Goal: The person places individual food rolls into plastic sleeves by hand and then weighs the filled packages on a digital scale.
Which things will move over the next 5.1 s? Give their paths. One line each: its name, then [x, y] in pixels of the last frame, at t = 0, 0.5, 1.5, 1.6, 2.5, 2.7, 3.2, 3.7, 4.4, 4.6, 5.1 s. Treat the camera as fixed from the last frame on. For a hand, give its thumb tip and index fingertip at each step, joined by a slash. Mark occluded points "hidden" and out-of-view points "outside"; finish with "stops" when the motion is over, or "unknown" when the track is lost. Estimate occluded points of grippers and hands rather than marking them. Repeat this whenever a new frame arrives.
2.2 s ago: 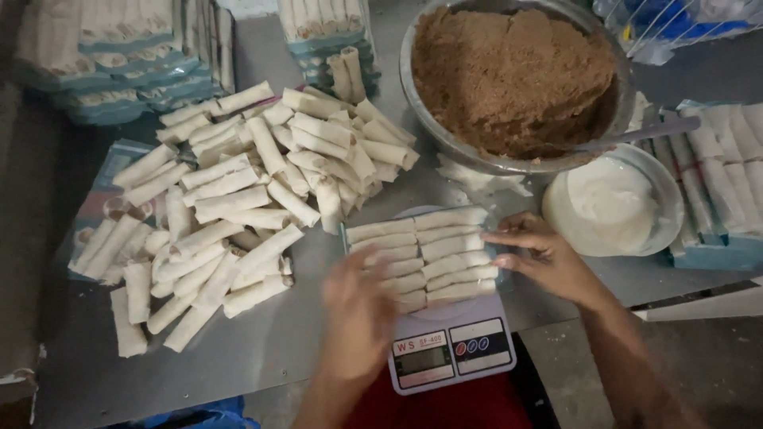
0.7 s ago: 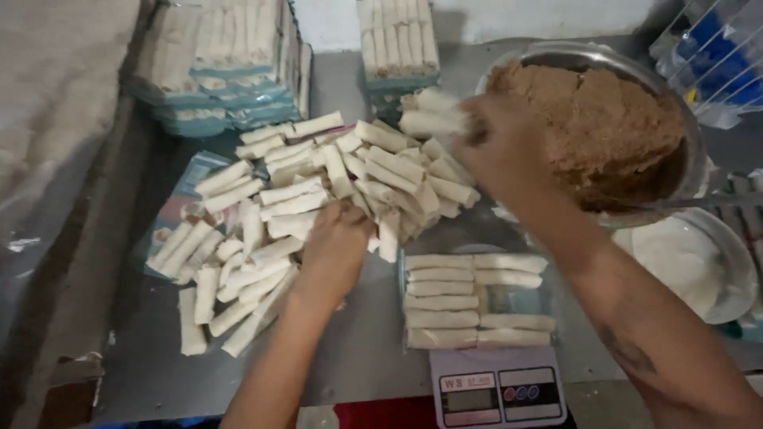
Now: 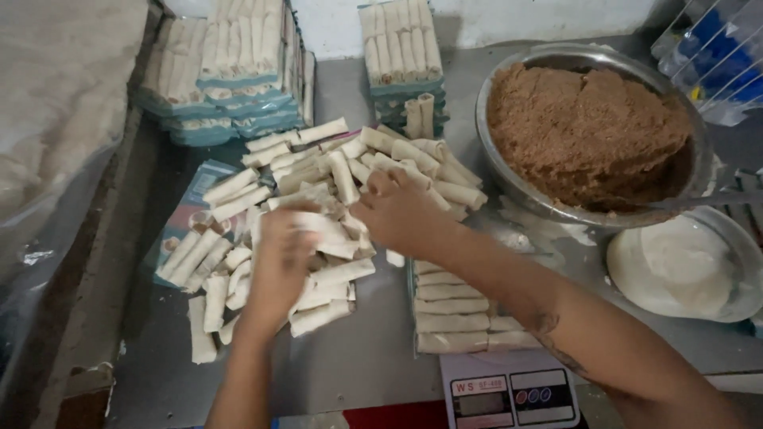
clear plastic sleeve of rolls: [467, 307] [467, 307] [496, 300] [498, 299] [487, 300] [489, 300] [488, 302] [487, 302] [487, 300] [490, 302] [493, 300]
white food roll: [322, 229] [262, 248] [470, 291] [468, 288] [572, 311] [558, 309] [532, 323] [533, 319] [533, 319] [533, 319] [542, 322]
white food roll: hidden [424, 217] [522, 290] [524, 293] [536, 291] stops
left hand: [319, 236]/[313, 231] [278, 257]/[298, 274] [488, 288]/[475, 265] [494, 292]/[487, 264] [450, 317]/[429, 270] [454, 316]/[431, 270] [465, 324]/[438, 275] [360, 344]/[325, 311] [443, 318]/[410, 284] [448, 322]/[415, 288] [517, 337]/[518, 310]
right hand: [369, 218]/[370, 213] [452, 230]/[445, 216] [549, 306]/[552, 291] [572, 300]/[557, 290] [602, 318]/[582, 303] [587, 322]/[575, 297] [570, 308]/[564, 300] [608, 305]/[593, 304] [561, 281]/[545, 289] [560, 281]/[551, 292] [582, 327]/[569, 308]

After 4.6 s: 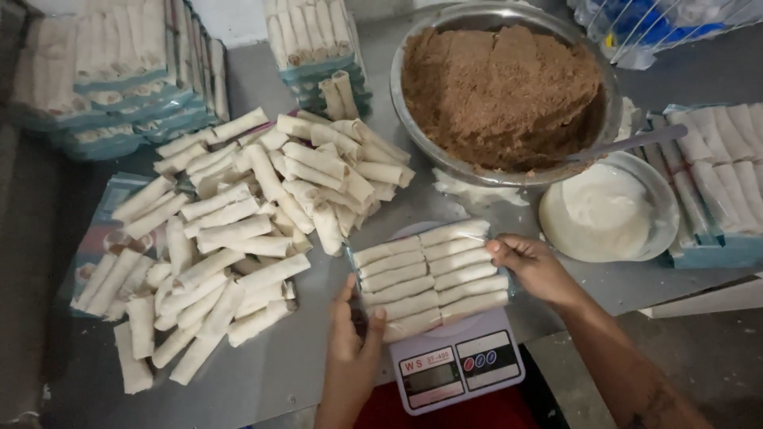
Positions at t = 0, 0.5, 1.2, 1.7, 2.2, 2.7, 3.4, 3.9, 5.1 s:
white food roll: [472, 288] [479, 290] [559, 277] hidden hidden hidden hidden hidden hidden
white food roll: hidden hidden hidden hidden hidden hidden hidden [307, 256] [518, 285]
left hand: [377, 309]/[347, 278] [447, 311]/[444, 285] [427, 305]/[419, 281] [282, 204]/[262, 178] [257, 190]/[266, 181] [278, 223]/[271, 200] [269, 239]/[267, 227] [299, 276]/[284, 265] [399, 322]/[392, 275]
right hand: [493, 247]/[487, 258] [515, 288]/[501, 272] [588, 264]/[597, 260] [361, 162]/[350, 156] [345, 192]/[332, 184] [411, 248]/[398, 243] [439, 275]/[425, 271] [391, 300]/[368, 257] [530, 283]/[523, 275]

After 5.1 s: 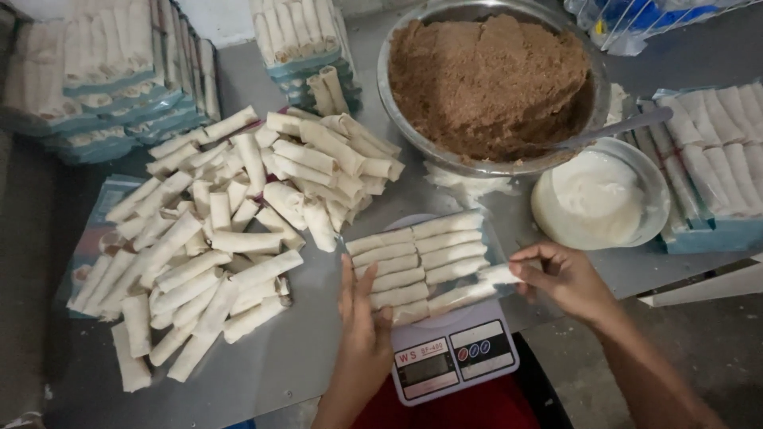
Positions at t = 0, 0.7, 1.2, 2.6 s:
white food roll: [505, 273] [511, 262] [489, 275] [461, 279]
left hand: [387, 311]/[378, 265] [390, 308]/[378, 264] [393, 316]/[372, 266] [330, 318]/[305, 291]
right hand: [517, 270]/[511, 263] [518, 260]/[513, 256] [522, 270]/[504, 247] [503, 242]/[490, 244]

